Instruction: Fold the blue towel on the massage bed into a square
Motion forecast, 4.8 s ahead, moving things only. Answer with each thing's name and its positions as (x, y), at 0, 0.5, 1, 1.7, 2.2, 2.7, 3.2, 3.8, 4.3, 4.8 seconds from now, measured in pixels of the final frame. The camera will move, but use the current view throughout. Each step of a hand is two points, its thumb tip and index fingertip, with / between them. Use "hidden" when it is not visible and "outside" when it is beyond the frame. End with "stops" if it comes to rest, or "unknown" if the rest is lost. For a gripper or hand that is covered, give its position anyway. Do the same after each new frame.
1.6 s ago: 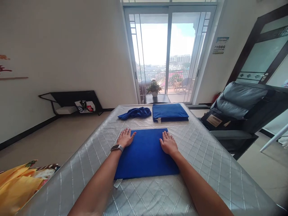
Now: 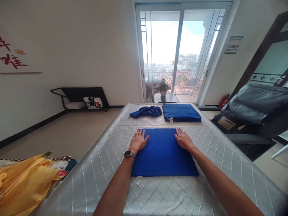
right hand: (175, 136)/(176, 130) (174, 135)/(176, 130) (175, 135)/(176, 130) (174, 135)/(176, 129) (175, 137)/(177, 131) (175, 142)/(178, 135) (177, 145)/(177, 136) (175, 142)/(178, 135) (177, 148)/(179, 139) (177, 150)/(179, 142)

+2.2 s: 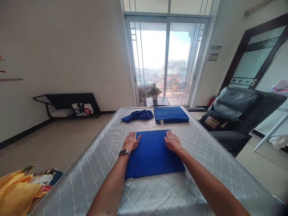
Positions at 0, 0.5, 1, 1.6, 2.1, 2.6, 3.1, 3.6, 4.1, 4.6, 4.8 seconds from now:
left hand: (140, 136)/(135, 132) (139, 136)/(134, 132) (171, 142)/(169, 137) (139, 144)/(133, 138) (140, 144)/(134, 138) (146, 144)/(143, 138) (165, 151)/(162, 143) (137, 157)/(133, 148) (139, 157)/(133, 148) (136, 154)/(127, 148) (165, 163)/(159, 152)
right hand: (164, 137)/(166, 132) (165, 142)/(167, 136) (166, 145)/(166, 136) (165, 142)/(167, 136) (165, 148)/(168, 140) (165, 149)/(168, 142) (166, 150)/(168, 142) (166, 150)/(168, 142) (168, 160)/(171, 150) stops

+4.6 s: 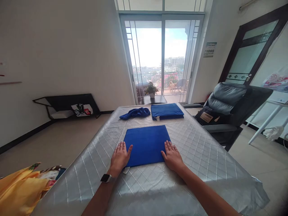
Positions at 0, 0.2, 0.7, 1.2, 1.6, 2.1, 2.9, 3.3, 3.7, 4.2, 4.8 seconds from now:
left hand: (133, 147)/(125, 142) (159, 154)/(155, 145) (138, 160)/(134, 150) (133, 162)/(127, 151) (133, 161)/(127, 151) (133, 162)/(127, 151) (168, 141)/(165, 135) (144, 144)/(140, 138) (134, 145)/(129, 139) (133, 145)/(128, 140) (155, 141)/(154, 134)

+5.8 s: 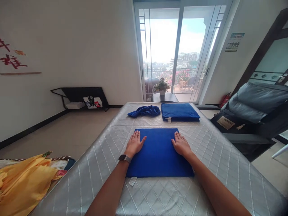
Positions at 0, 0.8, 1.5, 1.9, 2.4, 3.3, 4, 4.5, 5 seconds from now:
left hand: (146, 137)/(139, 132) (145, 138)/(139, 132) (178, 134)/(176, 130) (155, 134)/(152, 129) (147, 133)/(142, 128) (147, 133)/(143, 128) (178, 141)/(174, 135) (146, 143)/(142, 136) (145, 143)/(139, 136)

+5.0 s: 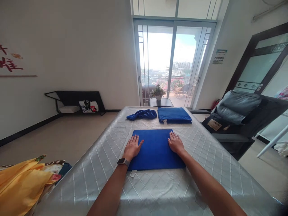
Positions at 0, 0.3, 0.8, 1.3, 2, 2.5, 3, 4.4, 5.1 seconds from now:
left hand: (143, 142)/(138, 136) (143, 142)/(138, 137) (153, 144)/(149, 137) (168, 150)/(164, 142) (142, 152)/(136, 144) (142, 150)/(136, 141) (177, 165)/(174, 152) (140, 165)/(135, 153) (162, 149)/(157, 142)
right hand: (169, 139)/(170, 133) (169, 146)/(172, 139) (169, 145)/(171, 139) (169, 146)/(172, 139) (170, 146)/(171, 139) (171, 160)/(174, 150) (173, 161)/(173, 151) (169, 149)/(171, 142) (170, 149)/(172, 142)

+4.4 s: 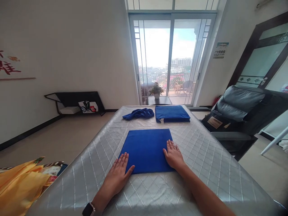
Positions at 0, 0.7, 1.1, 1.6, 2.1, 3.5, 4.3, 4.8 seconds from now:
left hand: (133, 167)/(129, 154) (157, 150)/(153, 142) (135, 148)/(129, 141) (135, 149)/(130, 141) (132, 147)/(127, 140) (138, 140)/(134, 135) stops
right hand: (164, 149)/(167, 141) (165, 149)/(168, 141) (164, 150)/(168, 142) (163, 139)/(166, 133) (163, 140)/(166, 134) (164, 140)/(166, 134) (162, 134)/(165, 129) (162, 134)/(165, 129)

